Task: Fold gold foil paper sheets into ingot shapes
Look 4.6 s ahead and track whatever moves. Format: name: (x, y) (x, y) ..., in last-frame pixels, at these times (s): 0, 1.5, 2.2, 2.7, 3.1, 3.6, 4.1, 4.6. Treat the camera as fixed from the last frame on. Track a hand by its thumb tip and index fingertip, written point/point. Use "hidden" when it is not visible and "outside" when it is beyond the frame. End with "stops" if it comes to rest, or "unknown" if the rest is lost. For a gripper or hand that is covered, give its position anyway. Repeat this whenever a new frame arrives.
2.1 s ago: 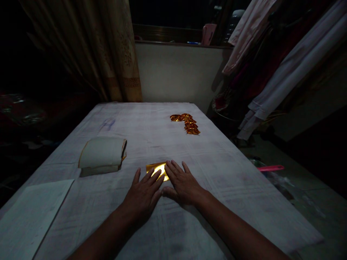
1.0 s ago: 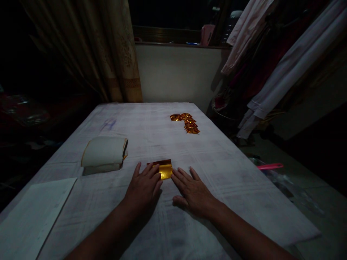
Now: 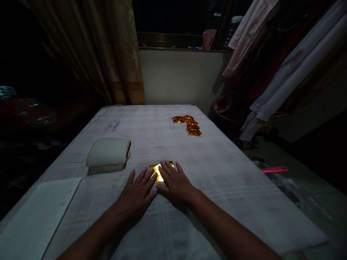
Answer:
left hand: (156, 192)/(158, 176) (155, 182)/(156, 186) (155, 175)/(155, 177) (155, 173)/(154, 176) (155, 172)/(156, 172) (164, 184)/(167, 176) stops
right hand: (156, 186)/(158, 168) (171, 182)/(170, 179) (175, 173)/(176, 176) (174, 170)/(176, 175) stops

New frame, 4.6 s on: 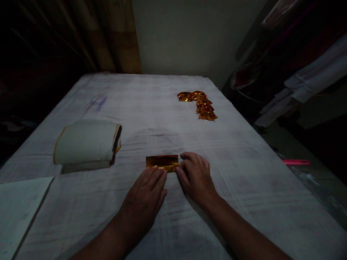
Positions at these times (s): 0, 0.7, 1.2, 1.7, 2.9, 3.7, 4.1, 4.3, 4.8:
left hand: (164, 190)/(169, 175) (150, 171)/(151, 164) (150, 171)/(152, 163) (149, 170)/(150, 162) (148, 171)/(150, 172) (167, 194)/(162, 175) (159, 194)/(160, 177) (159, 193)/(160, 176) (152, 194)/(156, 178)
right hand: (179, 167)/(179, 171) (180, 166)/(179, 173) (179, 166)/(178, 171) (179, 166)/(177, 165) (178, 163)/(184, 155) (179, 163)/(184, 152) (179, 163)/(184, 152) (178, 167)/(176, 153) (175, 187)/(170, 168)

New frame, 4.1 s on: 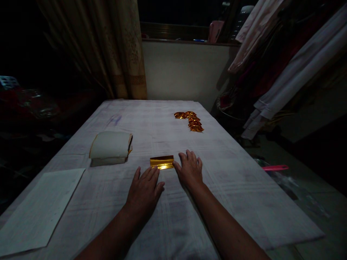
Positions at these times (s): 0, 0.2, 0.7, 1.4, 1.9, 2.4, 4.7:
gold foil paper sheet: (162, 162) (162, 162) (161, 162) (164, 163) (164, 164) (163, 162) (161, 155)
left hand: (160, 182)/(161, 171) (160, 181)/(161, 171) (155, 181)/(158, 172) (154, 168)/(152, 165) (152, 168)/(151, 166) (147, 164)/(148, 165) unknown
right hand: (176, 162)/(180, 155) (174, 162)/(173, 153) (172, 178)/(168, 165) (175, 177)/(171, 165) (178, 169)/(175, 155) (172, 159)/(172, 140) (175, 161)/(172, 161)

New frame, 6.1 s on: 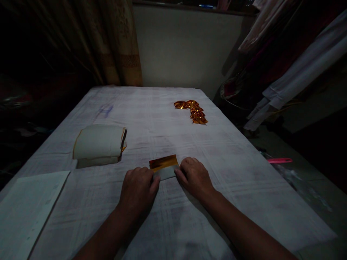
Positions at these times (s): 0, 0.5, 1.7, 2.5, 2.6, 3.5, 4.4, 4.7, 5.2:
gold foil paper sheet: (164, 168) (165, 167) (163, 167) (164, 166) (164, 167) (164, 167) (163, 166) (163, 165) (165, 156)
left hand: (156, 177)/(151, 184) (153, 176)/(154, 169) (153, 195)/(162, 182) (166, 198)/(165, 180) (157, 199)/(158, 182) (160, 181)/(159, 168) (159, 179)/(162, 172) (157, 179)/(158, 178) (155, 157)/(153, 156)
right hand: (178, 168)/(181, 174) (178, 167)/(179, 168) (166, 195)/(160, 178) (180, 186)/(177, 171) (180, 186)/(177, 171) (186, 174)/(179, 159) (178, 171)/(175, 168) (180, 168)/(175, 165) (180, 164)/(178, 155)

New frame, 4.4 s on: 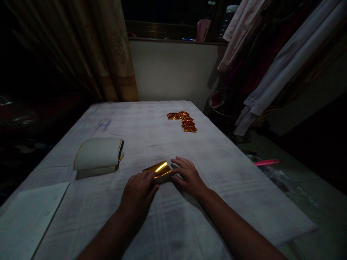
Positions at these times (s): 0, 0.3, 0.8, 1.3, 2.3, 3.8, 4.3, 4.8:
gold foil paper sheet: (158, 173) (157, 171) (159, 162) (161, 175) (164, 183) (163, 176) stops
left hand: (154, 185)/(157, 178) (152, 184)/(153, 184) (149, 163)/(148, 163) (149, 168)/(148, 154) (158, 194)/(162, 182) (155, 185)/(160, 181) (167, 204)/(169, 183) (169, 206)/(169, 182)
right hand: (172, 176)/(169, 173) (174, 173)/(169, 171) (172, 168)/(171, 160) (179, 180)/(168, 164) (170, 194)/(167, 177) (171, 177)/(173, 179) stops

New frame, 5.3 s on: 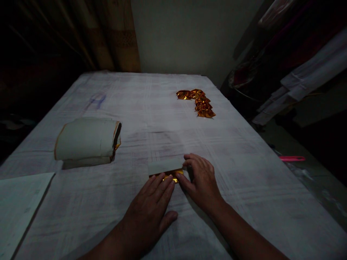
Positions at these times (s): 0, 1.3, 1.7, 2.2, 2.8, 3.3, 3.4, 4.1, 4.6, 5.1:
gold foil paper sheet: (166, 172) (167, 174) (167, 174) (165, 176) (165, 178) (164, 178) (167, 178) (162, 180) (166, 178) (162, 179)
left hand: (174, 211)/(177, 183) (173, 207)/(175, 185) (175, 209)/(177, 183) (157, 214)/(161, 187) (150, 213)/(154, 187) (155, 198)/(157, 187) (166, 196)/(168, 180) (156, 211)/(156, 187) (162, 206)/(162, 179) (160, 210)/(159, 181)
right hand: (180, 171)/(182, 168) (184, 177)/(176, 164) (173, 191)/(173, 169) unknown

